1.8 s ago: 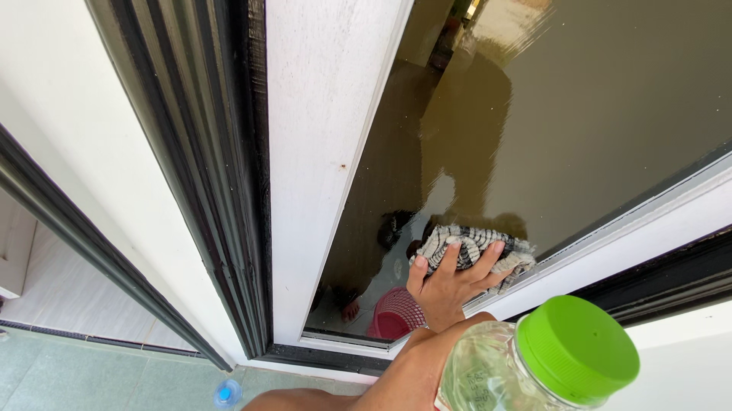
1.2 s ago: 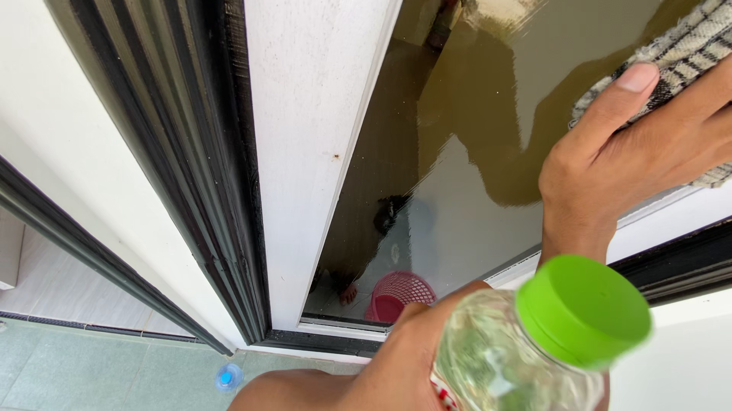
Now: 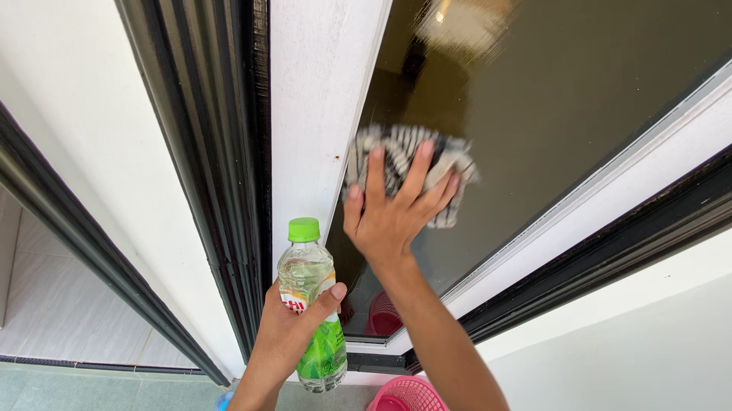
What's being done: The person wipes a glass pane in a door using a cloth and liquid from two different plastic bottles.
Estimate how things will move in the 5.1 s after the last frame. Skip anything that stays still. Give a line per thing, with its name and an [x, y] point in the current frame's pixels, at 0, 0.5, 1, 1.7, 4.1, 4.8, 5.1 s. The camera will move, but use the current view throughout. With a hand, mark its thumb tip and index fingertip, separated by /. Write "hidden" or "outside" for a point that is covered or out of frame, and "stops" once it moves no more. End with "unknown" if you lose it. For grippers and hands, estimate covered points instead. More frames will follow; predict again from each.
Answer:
striped black and white cloth: [409, 171] [405, 221] [652, 60] outside [480, 118] outside [440, 260]
plastic bottle with green cap and label: [312, 308] [324, 299] [344, 299] [393, 270] [351, 280] [364, 282] [360, 288]
left hand: [340, 289]/[331, 282] [352, 279]/[344, 269] [375, 280]/[363, 275] [431, 256]/[412, 247] [386, 269]/[370, 259] [399, 272]/[380, 254] [391, 275]/[381, 273]
right hand: [360, 184]/[379, 150] [361, 227]/[382, 209] [550, 89]/[627, 33] [632, 42]/outside [422, 121]/[453, 66] [675, 8]/outside [406, 263]/[429, 249]

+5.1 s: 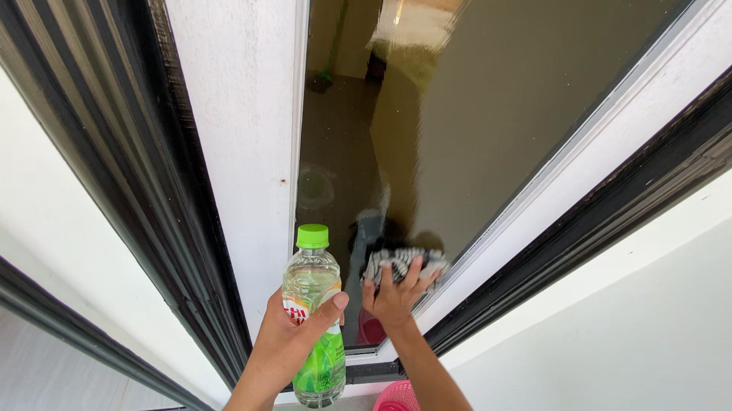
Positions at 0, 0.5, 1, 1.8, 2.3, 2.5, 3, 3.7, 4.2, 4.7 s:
striped black and white cloth: [404, 267] [465, 180] [398, 278] [383, 291] [402, 284] [423, 224] [358, 310] [356, 195] [364, 279] [433, 255]
plastic bottle with green cap and label: [315, 317] [318, 325] [318, 328] [399, 339] [311, 352] [310, 356] [306, 361] [311, 369] [315, 366] [325, 384]
left hand: [342, 297]/[336, 296] [342, 296]/[340, 303] [335, 293]/[336, 301] [412, 319]/[412, 322] [319, 328]/[320, 326] [322, 332]/[319, 331] [320, 342]/[315, 339] [328, 352]/[323, 347] [327, 356]/[323, 348] [338, 376]/[336, 371]
right hand: [371, 276]/[389, 258] [415, 199]/[448, 172] [367, 288]/[381, 273] [377, 315]/[382, 297] [367, 291]/[390, 275] [374, 238]/[406, 213] [330, 321]/[337, 304] [315, 226]/[324, 193] [337, 288]/[346, 274] [398, 254]/[422, 242]

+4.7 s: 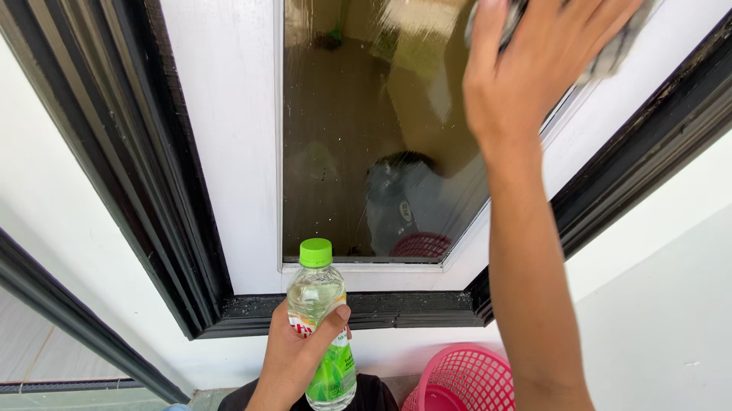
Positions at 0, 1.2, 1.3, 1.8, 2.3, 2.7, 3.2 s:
striped black and white cloth: [566, 23] [437, 236] [435, 230] [471, 89] [388, 154] [375, 93] [354, 205]
plastic bottle with green cap and label: [321, 325] [306, 339] [306, 337] [303, 337] [300, 333] [295, 337] [290, 341]
left hand: [346, 309]/[343, 306] [328, 319]/[324, 314] [329, 318]/[324, 314] [325, 320]/[322, 316] [318, 312]/[315, 306] [314, 315]/[311, 314] [309, 321]/[308, 318]
right hand: [480, 46]/outside [390, 239]/[423, 217] [389, 236]/[422, 214] [408, 126]/[438, 73] [335, 171]/[354, 131] [313, 125]/[336, 68] [311, 214]/[328, 184]

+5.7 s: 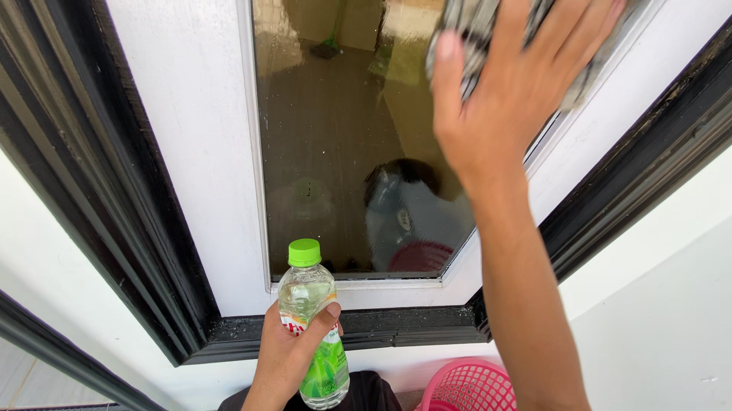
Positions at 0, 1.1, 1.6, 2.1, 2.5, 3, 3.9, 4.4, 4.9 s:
striped black and white cloth: hidden [377, 63] [368, 154] [416, 23] [344, 217] [548, 36] outside [453, 174] outside
plastic bottle with green cap and label: [313, 325] [304, 322] [301, 330] [303, 326] [300, 330] [304, 335] [304, 318] [332, 261] [346, 234]
left hand: [337, 307]/[333, 302] [325, 302]/[322, 300] [321, 308]/[320, 306] [321, 305]/[319, 303] [318, 312]/[317, 305] [324, 314]/[320, 312] [327, 296]/[324, 293] [364, 236]/[355, 235] [382, 201]/[369, 206]

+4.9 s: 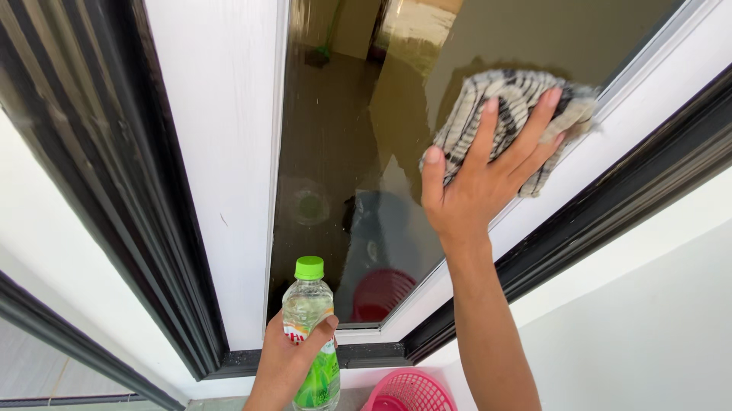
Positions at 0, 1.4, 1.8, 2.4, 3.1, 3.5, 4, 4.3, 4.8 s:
striped black and white cloth: [511, 128] [331, 308] [345, 260] [411, 241] outside [407, 245] [496, 144] [507, 145] [501, 149]
plastic bottle with green cap and label: [312, 339] [244, 348] [253, 338] [316, 287] [315, 277] [315, 278] [350, 254] [363, 241] [365, 219]
left hand: [333, 322]/[328, 315] [272, 317]/[272, 312] [281, 309]/[278, 309] [344, 262]/[335, 263] [333, 251]/[333, 253] [343, 247]/[332, 245] [379, 213]/[379, 222] [392, 203]/[392, 210] [390, 174]/[398, 176]
right hand: [440, 150]/[493, 108] [298, 327]/[302, 304] [305, 271]/[324, 251] [367, 250]/[395, 234] [482, 1]/outside [361, 248]/[387, 229] [424, 165]/[473, 131] [433, 156]/[488, 121] [424, 163]/[478, 125]

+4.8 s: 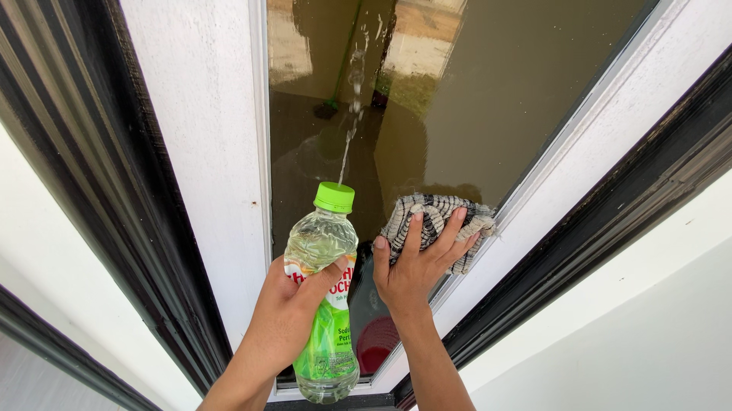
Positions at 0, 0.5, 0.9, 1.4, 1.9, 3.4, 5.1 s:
striped black and white cloth: [438, 228] [425, 228] [443, 226] [551, 62] [395, 253] [394, 47] hidden
plastic bottle with green cap and label: [325, 295] [394, 319] [329, 309] [308, 312] [287, 320] [296, 316] [299, 298]
left hand: [342, 263]/[351, 260] [410, 296]/[416, 287] [354, 289]/[356, 285] [331, 300]/[330, 297] [309, 304]/[312, 296] [317, 299]/[317, 291] [317, 285]/[320, 276]
right hand: [383, 236]/[417, 213] [375, 242]/[407, 218] [391, 230]/[424, 207] [453, 106]/[507, 50] [349, 259]/[372, 238] [311, 66]/[336, 11] unknown

